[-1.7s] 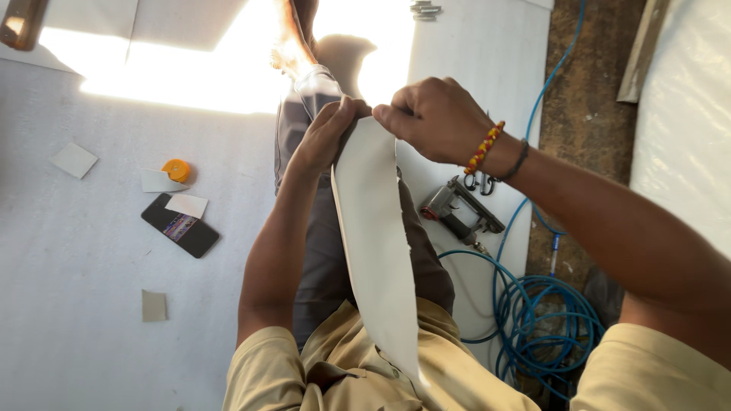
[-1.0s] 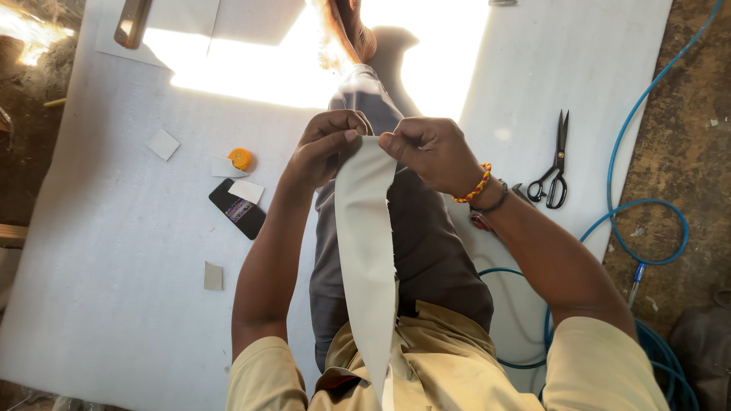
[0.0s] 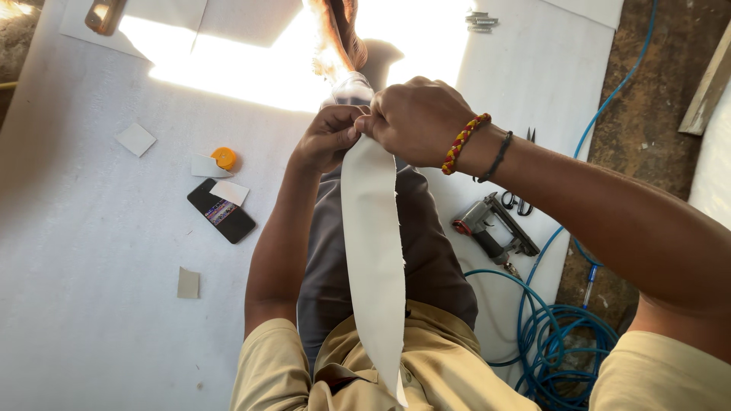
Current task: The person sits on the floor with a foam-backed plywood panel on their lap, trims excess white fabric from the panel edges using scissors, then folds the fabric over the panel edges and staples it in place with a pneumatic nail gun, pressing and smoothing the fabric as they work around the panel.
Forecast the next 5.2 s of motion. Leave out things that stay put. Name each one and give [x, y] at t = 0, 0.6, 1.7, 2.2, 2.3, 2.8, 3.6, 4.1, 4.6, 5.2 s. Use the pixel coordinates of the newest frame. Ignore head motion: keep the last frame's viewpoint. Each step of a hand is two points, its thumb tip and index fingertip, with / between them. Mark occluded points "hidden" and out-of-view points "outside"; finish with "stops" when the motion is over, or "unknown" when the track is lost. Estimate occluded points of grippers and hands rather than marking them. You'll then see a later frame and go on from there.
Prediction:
plywood panel covered in white fabric: [372, 245] [375, 243] [360, 245] [362, 241] [367, 236] [362, 248] [381, 219] [392, 259] [396, 277] [389, 264]
left hand: [355, 130]/[367, 132] [362, 130]/[372, 132] [354, 129]/[365, 142] [360, 107]/[370, 138] [354, 102]/[373, 133] [347, 175]/[345, 135] [365, 331]/[377, 260] [363, 304]/[372, 277] [366, 301]/[363, 300] [371, 298]/[367, 287]
right hand: [360, 123]/[393, 136] [370, 140]/[407, 137] [359, 129]/[387, 148] [378, 147]/[398, 159] [378, 148]/[392, 159] [341, 160]/[349, 165] [383, 309]/[392, 287] [404, 322]/[425, 314] [415, 328]/[440, 322] [410, 298]/[428, 287]

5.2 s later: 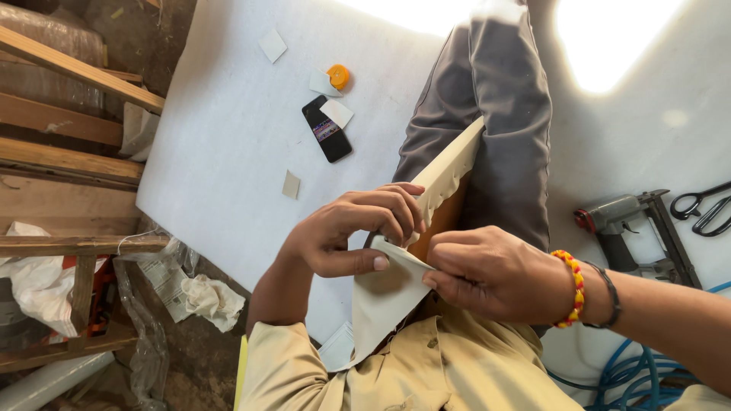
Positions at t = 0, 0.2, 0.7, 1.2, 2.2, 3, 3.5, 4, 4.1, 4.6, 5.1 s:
plywood panel covered in white fabric: [419, 240] [418, 242] [399, 259] [394, 283] [406, 250] [411, 250] [408, 249] [410, 246] [405, 248] [410, 246] [399, 258]
gray and red pneumatic nail gun: [630, 235] [630, 235] [630, 235] [630, 235] [630, 235] [630, 235] [630, 235] [631, 236] [632, 234] [571, 253] [444, 217]
left hand: [383, 266]/[387, 253] [383, 263]/[387, 250] [394, 261]/[390, 251] [391, 255]/[385, 250] [334, 224]/[409, 171] [375, 215]/[379, 186] [357, 194]/[360, 179] [350, 202]/[352, 190] [357, 194]/[357, 184] [370, 190]/[369, 180] [375, 192]/[365, 170]
right hand: [427, 282]/[456, 278] [419, 299]/[456, 297] [405, 294]/[438, 293] [397, 274]/[423, 264] [405, 224]/[433, 225] [387, 204]/[408, 202] [447, 182]/[459, 186] [580, 244]/[620, 238] [582, 249]/[617, 241] [567, 292]/[579, 273] [468, 265]/[483, 255]

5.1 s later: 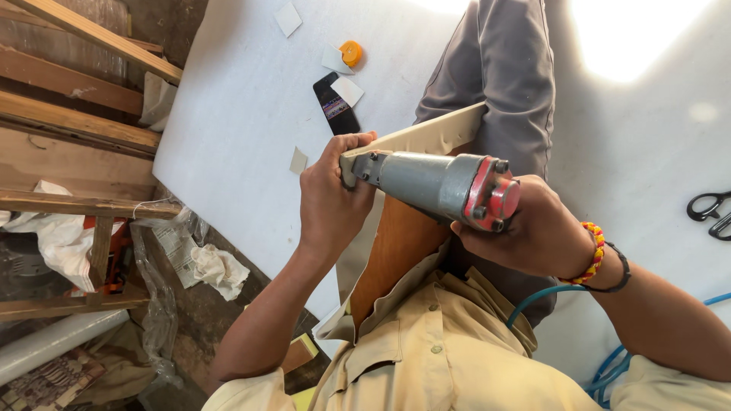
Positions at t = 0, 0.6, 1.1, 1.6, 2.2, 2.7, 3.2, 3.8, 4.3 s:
plywood panel covered in white fabric: [394, 228] [397, 225] [418, 222] [421, 194] [375, 208] [359, 197] [347, 193] [360, 187] [363, 188]
gray and red pneumatic nail gun: [440, 188] [462, 180] [642, 227] [593, 238] [547, 282] stops
left hand: [375, 162]/[367, 140] [375, 157]/[367, 139] [471, 92]/[464, 65] [366, 90]/[409, 59] [378, 293]/[347, 226] [378, 267]/[354, 219] [387, 270]/[345, 227] [379, 260]/[338, 221] [368, 260]/[326, 220]
right hand: [460, 237]/[475, 227] [477, 223]/[491, 213] [612, 239]/[643, 228] [596, 235]/[602, 232] [340, 293]/[346, 279] [348, 294]/[317, 281] [353, 284]/[349, 280] [358, 254]/[413, 290] [365, 253]/[403, 274]

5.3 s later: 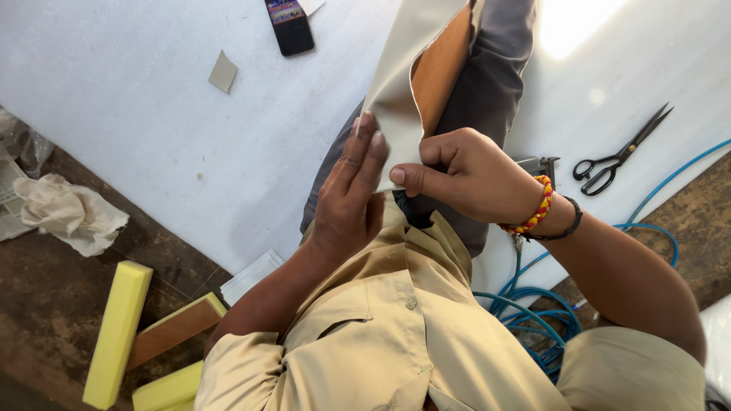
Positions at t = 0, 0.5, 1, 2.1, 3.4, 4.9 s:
plywood panel covered in white fabric: [419, 86] [417, 67] [407, 78] [421, 107] [477, 105] [384, 111]
gray and red pneumatic nail gun: [532, 171] [532, 171] [532, 171] [532, 171] [532, 171] [521, 186]
left hand: [377, 179]/[380, 131] [376, 173]/[372, 138] [380, 165]/[379, 137] [388, 196]/[378, 159] [463, 249]/[407, 144] [356, 183]/[345, 148]
right hand: [394, 176]/[446, 191] [380, 163]/[406, 142] [417, 180]/[423, 169] [430, 188]/[415, 205] [479, 212]/[453, 210] [530, 163]/[541, 172]

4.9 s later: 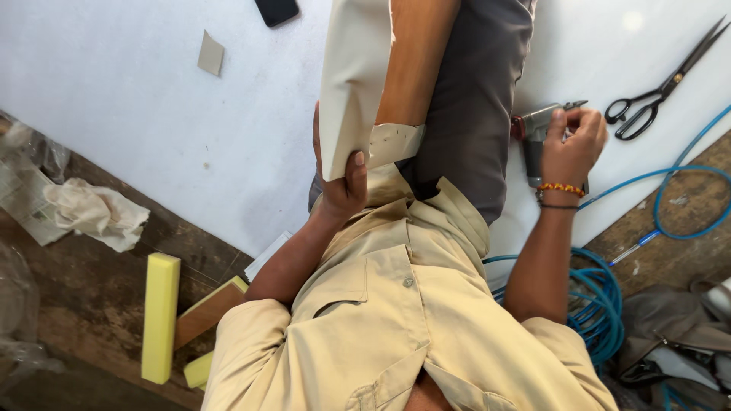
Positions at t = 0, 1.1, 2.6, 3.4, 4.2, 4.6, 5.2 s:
plywood panel covered in white fabric: [377, 69] [413, 76] [519, 99] [539, 93] [509, 69] [524, 70] [485, 75]
gray and red pneumatic nail gun: [546, 137] [475, 204] [547, 162] [554, 157] stops
left hand: [356, 155]/[339, 118] [404, 152]/[355, 107] [483, 199]/[469, 169] [508, 210]/[499, 172] outside [553, 41]/outside [560, 2]/outside
right hand: [556, 109]/[570, 118] [473, 247]/[467, 234] [520, 150]/[539, 144] outside outside outside outside

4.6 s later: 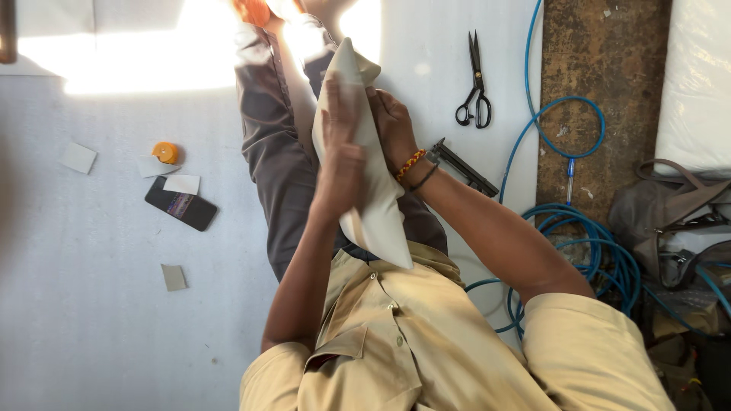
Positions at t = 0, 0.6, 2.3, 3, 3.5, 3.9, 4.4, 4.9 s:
plywood panel covered in white fabric: [363, 160] [343, 179] [322, 188] [290, 184] [287, 183] [287, 180] stops
gray and red pneumatic nail gun: [457, 169] [457, 169] [457, 169] [439, 173] [449, 162] [342, 88] [281, 102] [304, 85]
left hand: [359, 142]/[343, 95] [344, 125]/[334, 72] [295, 120]/[276, 67] [251, 151]/[223, 97] [253, 145]/[228, 95] [255, 139]/[227, 97] [252, 143]/[236, 128] [252, 141]/[232, 109]
right hand: [371, 95]/[353, 99] [339, 93]/[321, 101] unknown

